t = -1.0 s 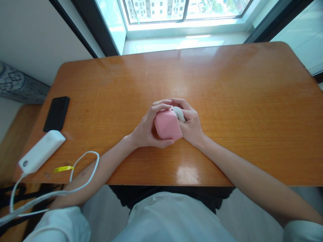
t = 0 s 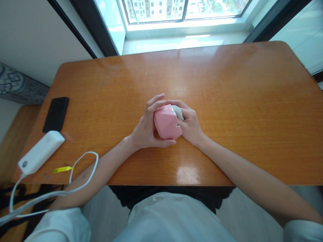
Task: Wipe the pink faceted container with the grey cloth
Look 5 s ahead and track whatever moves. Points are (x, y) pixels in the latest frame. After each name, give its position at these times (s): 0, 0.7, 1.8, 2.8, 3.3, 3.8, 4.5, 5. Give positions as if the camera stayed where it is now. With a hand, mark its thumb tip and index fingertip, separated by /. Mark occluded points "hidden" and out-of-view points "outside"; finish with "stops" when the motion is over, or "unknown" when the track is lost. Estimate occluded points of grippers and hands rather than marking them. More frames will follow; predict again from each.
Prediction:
left hand: (174, 149)/(165, 103) (172, 145)/(169, 105) (170, 149)/(173, 118) (172, 140)/(177, 124) (173, 147)/(165, 106) (172, 148)/(169, 107) (172, 153)/(170, 108) (171, 137)/(173, 130)
right hand: (166, 115)/(163, 115) (165, 116)/(162, 114) (167, 114)/(163, 117) (166, 114)/(163, 117) (165, 116)/(162, 117) (166, 116)/(165, 120) (167, 113)/(163, 114) (166, 114)/(173, 123)

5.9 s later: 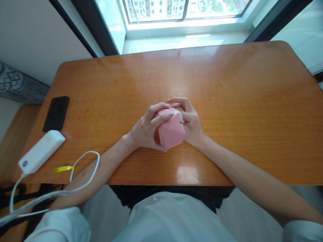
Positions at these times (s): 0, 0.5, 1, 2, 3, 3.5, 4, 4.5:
pink faceted container: (171, 128) (169, 125) (167, 125) (174, 125) (169, 124) (163, 126) (168, 124) (174, 121)
grey cloth: (182, 119) (182, 117) (183, 119) (184, 114) (182, 116) (179, 121) (184, 119) (186, 112)
left hand: (174, 147)/(173, 116) (172, 152)/(169, 106) (168, 149)/(175, 118) (171, 142)/(173, 125) (171, 149)/(169, 104) (157, 123)/(170, 117) (155, 132)/(168, 100) (168, 128)/(180, 127)
right hand: (167, 119)/(170, 126) (170, 117)/(171, 126) (173, 117)/(164, 113) (167, 117)/(169, 123) (169, 116)/(165, 118) (168, 117)/(163, 117) (172, 114)/(166, 114) (171, 109)/(171, 117)

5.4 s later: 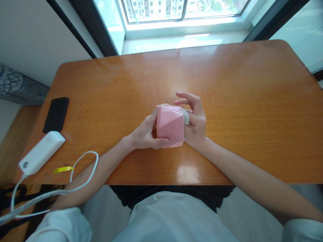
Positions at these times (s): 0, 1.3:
pink faceted container: (170, 126) (161, 132)
grey cloth: (186, 118) (176, 139)
left hand: (169, 149)/(176, 112) (154, 122)/(173, 130)
right hand: (174, 116)/(173, 122) (173, 135)/(179, 134)

